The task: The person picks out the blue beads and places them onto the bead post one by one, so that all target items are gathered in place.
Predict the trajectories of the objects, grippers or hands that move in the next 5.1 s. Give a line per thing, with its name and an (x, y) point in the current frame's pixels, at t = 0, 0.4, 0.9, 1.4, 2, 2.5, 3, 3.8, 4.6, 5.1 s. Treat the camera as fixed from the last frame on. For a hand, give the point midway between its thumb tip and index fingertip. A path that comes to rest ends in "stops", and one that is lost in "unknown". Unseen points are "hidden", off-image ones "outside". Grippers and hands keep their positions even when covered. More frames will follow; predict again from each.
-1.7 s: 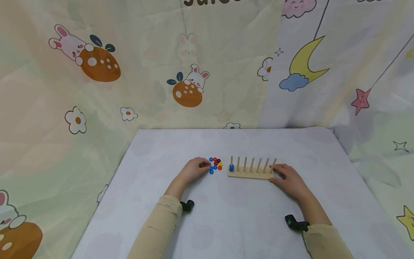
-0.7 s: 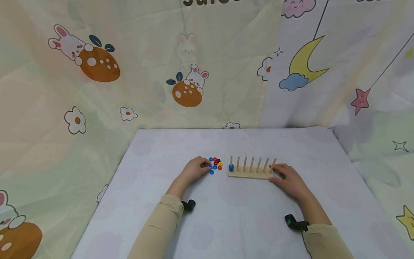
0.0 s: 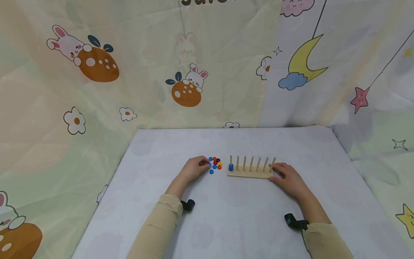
blue bead: (210, 164) (208, 162) (211, 159) (219, 153) (228, 153) (230, 153) (231, 156) (231, 161) stops
left hand: (211, 165) (211, 164) (213, 161) (221, 156) (231, 155) (233, 156) (234, 157) (233, 162) (233, 165) (224, 163)

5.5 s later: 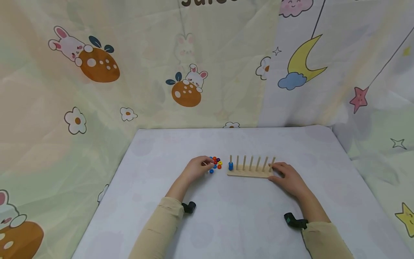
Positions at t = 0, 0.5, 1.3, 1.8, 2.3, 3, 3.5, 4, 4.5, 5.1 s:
blue bead: (212, 171) (212, 171) (212, 171) (211, 170) (212, 170) (212, 161) (220, 153) (226, 153) (231, 154) (231, 157)
left hand: (215, 165) (213, 169) (214, 171) (214, 172) (214, 172) (214, 163) (222, 156) (229, 155) (234, 156) (234, 158)

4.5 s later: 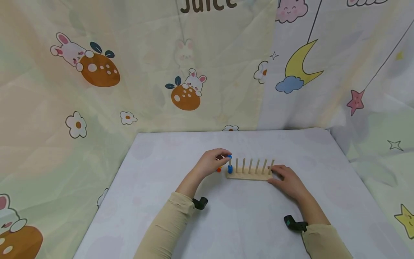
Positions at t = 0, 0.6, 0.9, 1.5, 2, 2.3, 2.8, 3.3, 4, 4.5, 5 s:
left hand: (233, 158) (233, 161) (233, 163) (232, 166) (223, 164) (216, 163) (211, 161) (211, 162) (212, 162) (211, 162) (213, 158)

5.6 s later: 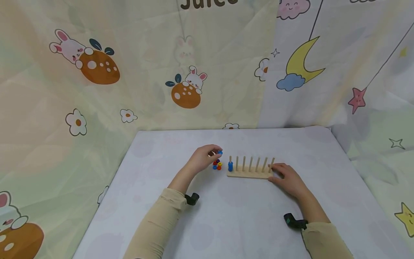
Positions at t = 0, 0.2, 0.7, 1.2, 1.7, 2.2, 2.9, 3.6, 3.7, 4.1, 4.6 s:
blue bead: (219, 153) (225, 153) (230, 155) (230, 157) (230, 160) stops
left hand: (223, 154) (229, 154) (233, 157) (233, 158) (233, 161) (233, 164) (225, 162) (214, 167) stops

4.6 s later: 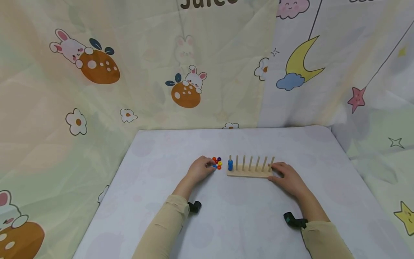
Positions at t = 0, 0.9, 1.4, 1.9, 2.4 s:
blue bead: (214, 165) (214, 162) (222, 155) (229, 154) (230, 154)
left hand: (216, 168) (216, 165) (224, 157) (231, 156) (233, 157)

